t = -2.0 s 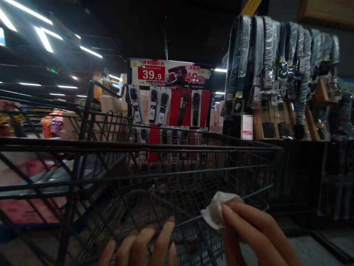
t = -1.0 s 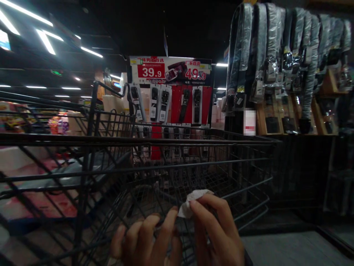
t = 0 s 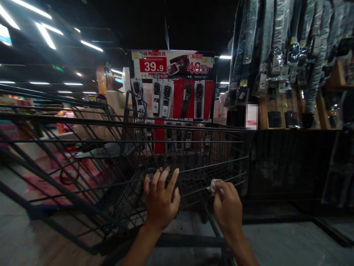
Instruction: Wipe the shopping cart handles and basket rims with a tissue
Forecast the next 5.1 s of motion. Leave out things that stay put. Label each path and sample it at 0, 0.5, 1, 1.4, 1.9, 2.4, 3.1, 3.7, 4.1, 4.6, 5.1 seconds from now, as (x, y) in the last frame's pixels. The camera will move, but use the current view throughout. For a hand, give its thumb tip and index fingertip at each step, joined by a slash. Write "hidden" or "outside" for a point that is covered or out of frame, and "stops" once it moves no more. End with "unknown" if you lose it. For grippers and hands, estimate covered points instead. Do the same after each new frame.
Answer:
crumpled white tissue: (215, 185) (191, 188) (213, 183) (184, 191) (191, 193) (226, 180) (222, 183) (227, 182) (201, 191) (218, 182) (240, 184)
black wire shopping cart: (152, 166) (152, 168) (153, 166) (152, 165) (152, 164) (154, 164) (155, 163) stops
left hand: (176, 187)/(178, 172) (173, 205)/(176, 192) (177, 207)/(179, 197) (176, 208)/(177, 202) (178, 208)/(177, 198) (178, 210)/(178, 199) (178, 211)/(177, 199) (179, 212)/(177, 201) stops
right hand: (217, 189)/(212, 187) (195, 191)/(188, 191) (216, 188)/(211, 185) (187, 199)/(178, 196) (199, 199)/(188, 199) (230, 187)/(228, 178) (225, 187)/(220, 184) (227, 187)/(226, 185) (204, 200)/(199, 199) (220, 187)/(216, 186) (240, 186)/(239, 186)

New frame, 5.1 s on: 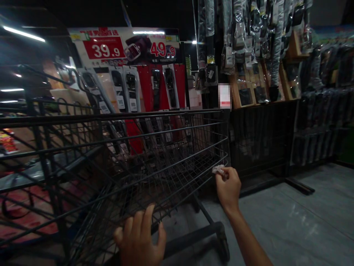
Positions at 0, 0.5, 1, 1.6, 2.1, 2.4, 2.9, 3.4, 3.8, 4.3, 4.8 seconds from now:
crumpled white tissue: (218, 170) (187, 192) (178, 183) (172, 191) (145, 179) (103, 187) (123, 196) (129, 201) (122, 216) (136, 218) (110, 215)
black wire shopping cart: (117, 168) (116, 172) (116, 174) (114, 174) (103, 183) (92, 187) (92, 188) (93, 189) (94, 185) (95, 186) (91, 189)
left hand: (154, 221)/(152, 208) (155, 221)/(153, 207) (154, 224)/(152, 208) (153, 224)/(154, 208) (111, 244)/(103, 230) (93, 231)/(88, 208) (94, 226)/(94, 204) (98, 225)/(94, 205) (95, 224)/(95, 205) (97, 224)/(97, 203) (91, 231)/(98, 203)
right hand: (219, 171)/(218, 172) (190, 197)/(186, 198) (183, 192)/(175, 192) (176, 197)/(166, 198) (155, 202)/(135, 189) (109, 204)/(89, 195) (122, 217)/(113, 212) (127, 220)/(120, 219) (118, 232)/(113, 231) (142, 226)/(133, 240) (118, 233)/(109, 224)

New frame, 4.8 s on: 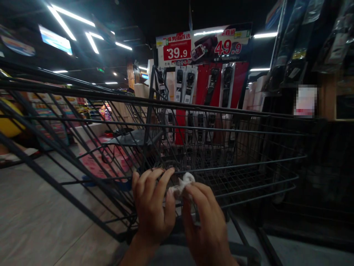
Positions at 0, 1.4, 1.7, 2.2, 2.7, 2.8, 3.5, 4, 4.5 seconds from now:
crumpled white tissue: (183, 184) (217, 191) (187, 212) (224, 202) (260, 192) (253, 194) (249, 197) (266, 190) (232, 207)
black wire shopping cart: (169, 159) (176, 153) (179, 150) (181, 148) (185, 149) (185, 151) (180, 150) (180, 147) (183, 148)
left hand: (168, 189)/(173, 171) (176, 184)/(174, 169) (175, 184)/(172, 168) (177, 184)/(171, 166) (180, 187)/(175, 167) (182, 188)/(175, 167) (210, 209)/(215, 191) (211, 202)/(210, 190) (209, 203)/(209, 192)
right hand: (188, 202)/(183, 191) (222, 201)/(215, 196) (186, 222)/(179, 220) (230, 208)/(222, 209) (261, 197)/(262, 197) (254, 201)/(253, 200) (255, 207)/(252, 205) (266, 197)/(263, 193) (239, 216)/(232, 211)

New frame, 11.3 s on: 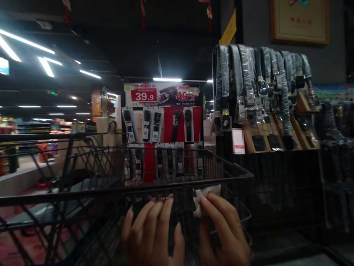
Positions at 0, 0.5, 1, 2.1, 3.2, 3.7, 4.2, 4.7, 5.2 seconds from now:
crumpled white tissue: (205, 198) (208, 232) (217, 207) (224, 215) (226, 218) (255, 227) (240, 219) (253, 216) (256, 216)
black wire shopping cart: (129, 218) (136, 218) (144, 215) (149, 224) (148, 227) (149, 226) (152, 221) (153, 221) (156, 220)
left hand: (175, 224)/(173, 202) (177, 226)/(177, 201) (181, 224)/(176, 203) (181, 223)/(176, 204) (191, 233)/(177, 204) (189, 232)/(177, 203) (190, 230)/(176, 204) (190, 230)/(177, 202) (189, 234)/(178, 204)
right hand: (209, 215)/(200, 202) (219, 242)/(207, 238) (221, 217)/(213, 203) (229, 233)/(223, 215) (230, 231)/(222, 219) (261, 233)/(253, 229) (248, 230)/(239, 221) (261, 223)/(254, 214) (258, 214)/(250, 208)

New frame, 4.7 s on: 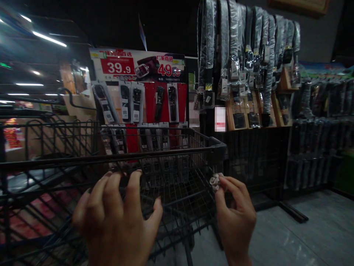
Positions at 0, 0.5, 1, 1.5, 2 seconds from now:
crumpled white tissue: (216, 181) (222, 181) (181, 200) (212, 185) (218, 179)
left hand: (154, 197)/(138, 173) (154, 200)/(135, 172) (175, 228)/(175, 206) (170, 223)/(176, 200) (172, 224)/(175, 201)
right hand: (221, 186)/(217, 179) (222, 180)/(218, 176) (187, 203)/(179, 203) (218, 187)/(213, 183) (220, 184)/(217, 177)

